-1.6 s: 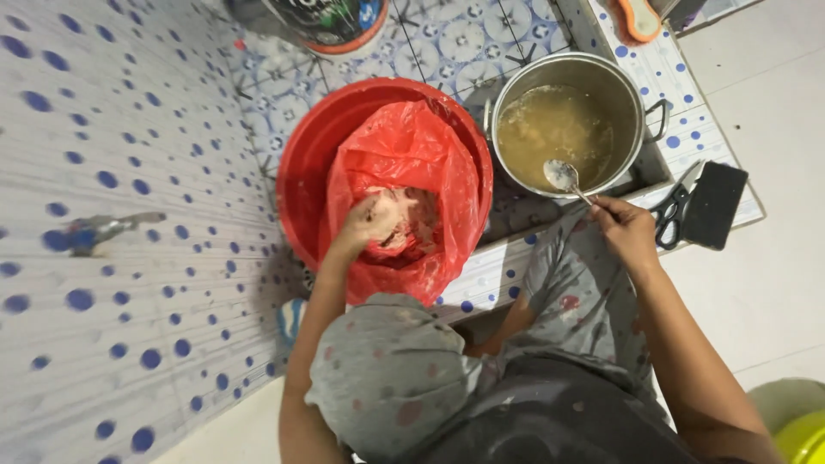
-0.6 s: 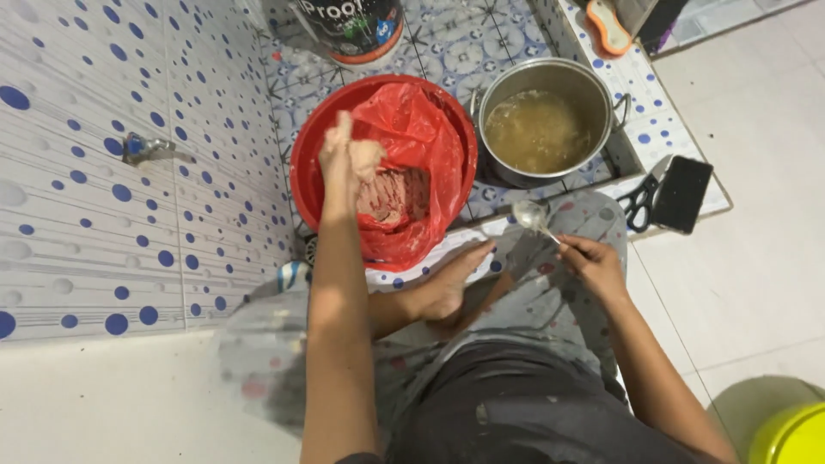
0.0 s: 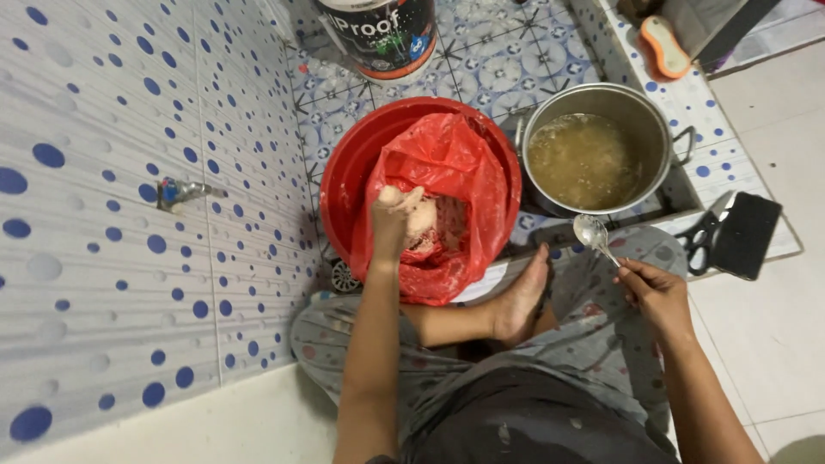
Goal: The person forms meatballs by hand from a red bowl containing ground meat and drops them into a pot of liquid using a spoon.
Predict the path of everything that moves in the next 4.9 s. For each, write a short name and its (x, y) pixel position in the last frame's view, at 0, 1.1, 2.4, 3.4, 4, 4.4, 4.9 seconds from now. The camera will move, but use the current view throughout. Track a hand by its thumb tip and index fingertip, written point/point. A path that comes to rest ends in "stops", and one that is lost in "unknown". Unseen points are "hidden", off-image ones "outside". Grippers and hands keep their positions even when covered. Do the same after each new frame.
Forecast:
metal spoon: (601, 244) (515, 209) (465, 202) (621, 165) (613, 178) stops
lump of pale ground meat paste: (414, 213) (423, 198) (442, 219) (431, 233) (424, 231) (434, 231) (442, 217)
small pale meatball: hidden (409, 187) (448, 198) hidden hidden hidden hidden
left hand: (415, 189)/(399, 203) (430, 189)/(423, 189) (460, 212)/(454, 211) (436, 236)/(436, 226) (424, 220)/(413, 227) (434, 208)/(428, 206) (442, 205)/(443, 203)
right hand: (622, 270)/(618, 261) (535, 227)/(531, 219) (492, 210)/(484, 207) (631, 188)/(630, 179) (622, 202)/(622, 193) stops

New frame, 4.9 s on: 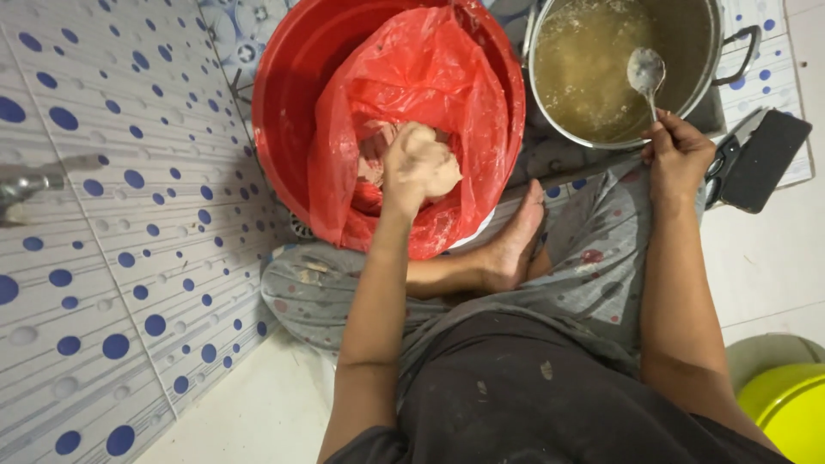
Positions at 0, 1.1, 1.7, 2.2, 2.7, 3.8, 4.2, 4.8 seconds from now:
metal spoon: (650, 89) (649, 87) (639, 86) (485, 102) (453, 125) (477, 143) (463, 174) (501, 96)
lump of pale ground meat paste: (432, 165) (426, 157) (425, 148) (430, 137) (434, 146) (432, 148) (421, 144) (406, 128)
small pale meatball: hidden (409, 140) (409, 135) (421, 128) (441, 134) (439, 157) (438, 166) hidden
left hand: (431, 148)/(433, 146) (450, 141)/(431, 147) (442, 149)/(426, 148) (451, 138)/(446, 114) (452, 148)/(446, 144) (442, 146)/(429, 137) (446, 138)/(429, 136) (423, 106)/(416, 136)
right hand: (654, 122)/(654, 111) (655, 121)/(654, 112) (649, 123)/(646, 113) (536, 138)/(522, 131) (487, 150)/(475, 143) (517, 178)/(506, 168) (495, 191)/(485, 186) (544, 144)/(535, 115)

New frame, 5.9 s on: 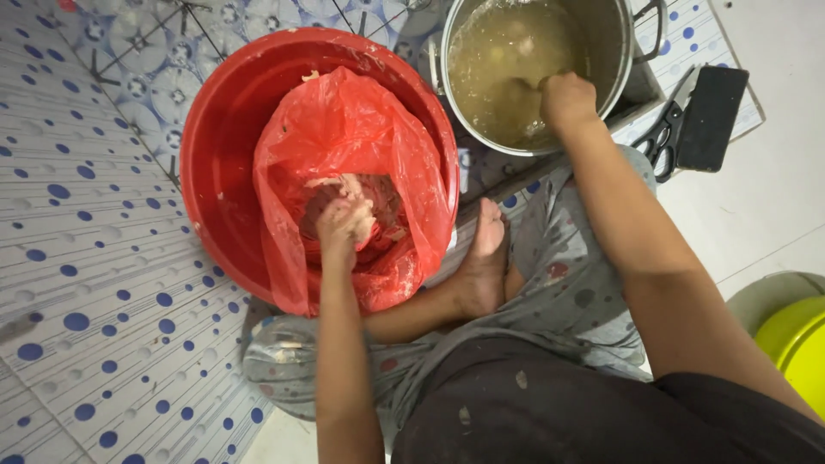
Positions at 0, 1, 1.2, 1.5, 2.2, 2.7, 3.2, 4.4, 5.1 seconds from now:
metal spoon: (528, 88) (575, 74) (579, 69) (577, 68) (578, 68) (579, 67) (535, 67) (460, 148) (568, 73)
lump of pale ground meat paste: (353, 217) (360, 222) (364, 225) (352, 220) (336, 221) (330, 222) (330, 217) (373, 193) (373, 211)
left hand: (362, 204)/(353, 205) (334, 192)/(326, 204) (369, 200)/(356, 210) (359, 197)/(353, 202) (349, 210)/(341, 201) (344, 202)/(337, 215) (327, 205)/(345, 207) (390, 180)/(380, 185) (371, 201)/(377, 197)
right hand: (560, 100)/(550, 98) (598, 102)/(592, 88) (602, 98)/(595, 85) (603, 97)/(595, 84) (606, 97)/(595, 87) (609, 98)/(596, 86) (567, 103)/(559, 90) (500, 162)/(489, 159) (588, 107)/(586, 96)

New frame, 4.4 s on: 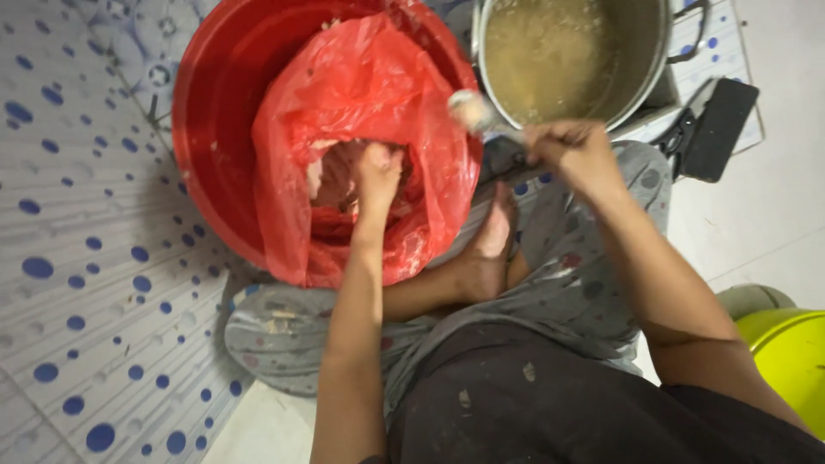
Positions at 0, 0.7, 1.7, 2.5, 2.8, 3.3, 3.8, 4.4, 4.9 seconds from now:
metal spoon: (492, 122) (609, 60) (600, 77) (612, 85) (620, 88) (617, 86) (609, 80) (467, 122) (382, 175)
lump of pale ground meat paste: (382, 162) (380, 182) (378, 207) (367, 198) (378, 206) (380, 226) (364, 215) (358, 192) (384, 184)
small pale meatball: hidden hidden hidden hidden (345, 191) (349, 208) hidden hidden (365, 167)
left hand: (401, 152)/(389, 155) (380, 170)/(385, 168) (340, 186)/(354, 218) (345, 169)/(345, 174) (392, 183)/(377, 190) (390, 205)/(382, 200) (380, 202)/(372, 184) (384, 171)/(374, 164) (399, 172)/(389, 163)
right hand: (532, 142)/(521, 139) (623, 98)/(621, 87) (607, 112)/(609, 100) (619, 123)/(620, 111) (620, 123)/(623, 112) (625, 120)/(625, 107) (623, 121)/(622, 105) (517, 156)/(507, 149) (436, 203)/(424, 201)

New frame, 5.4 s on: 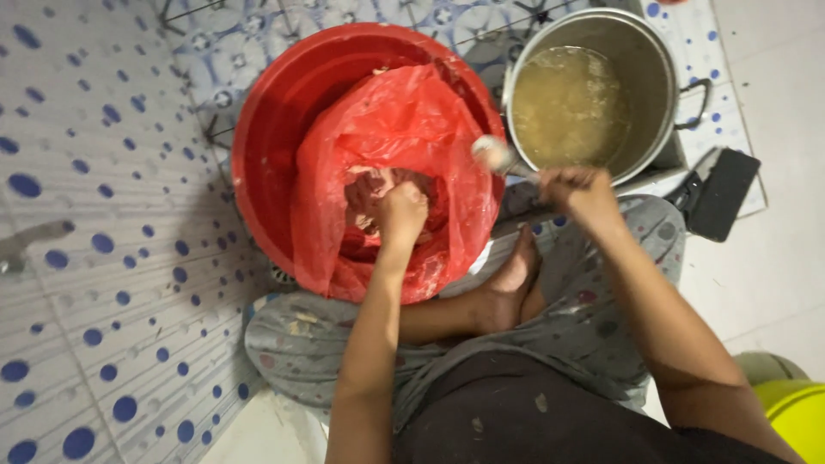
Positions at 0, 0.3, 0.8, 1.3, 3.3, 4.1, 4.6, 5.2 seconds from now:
metal spoon: (511, 164) (565, 130) (472, 222) (571, 183) (527, 199) (526, 198) (535, 186) (460, 179)
lump of pale ground meat paste: (409, 202) (404, 199) (422, 215) (388, 208) (397, 220) (386, 223) (413, 216) (407, 203)
left hand: (419, 194)/(418, 199) (415, 190)/(413, 196) (402, 179)/(394, 199) (392, 184)/(388, 194) (397, 198)/(393, 199) (368, 200)/(370, 205) (400, 183)/(409, 188) (427, 195)/(424, 191)
right hand: (547, 186)/(537, 188) (586, 141)/(579, 134) (504, 236)/(494, 229) (597, 220)/(591, 216) (545, 230)/(541, 225) (543, 230)/(539, 226) (554, 221)/(548, 212) (496, 209)/(493, 202)

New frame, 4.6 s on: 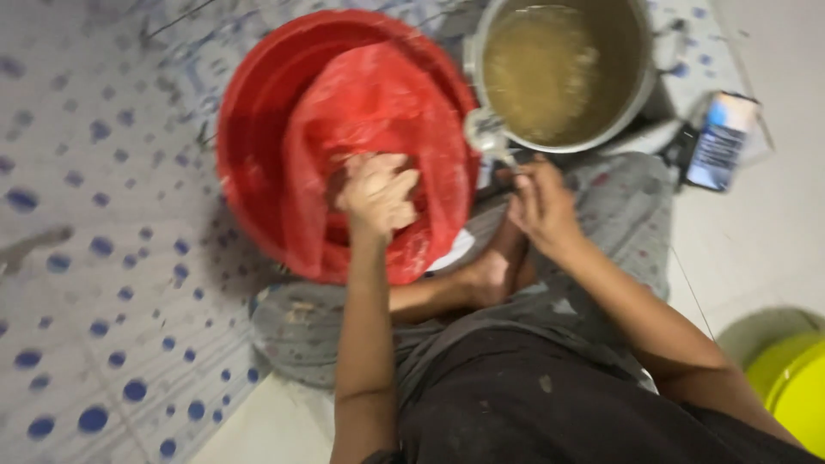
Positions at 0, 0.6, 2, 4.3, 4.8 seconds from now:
metal spoon: (498, 147) (415, 146) (557, 54) hidden (504, 146)
lump of pale ground meat paste: (388, 192) (374, 178) (384, 188) (370, 210) (365, 203)
left hand: (371, 161)/(380, 164) (391, 167)/(390, 164) (399, 168)/(385, 186) (394, 199)/(377, 190) (389, 190)/(377, 178)
right hand: (520, 180)/(515, 172) (454, 172)/(449, 165) (573, 92)/(569, 82) (546, 351)/(584, 364) (522, 185)/(510, 194)

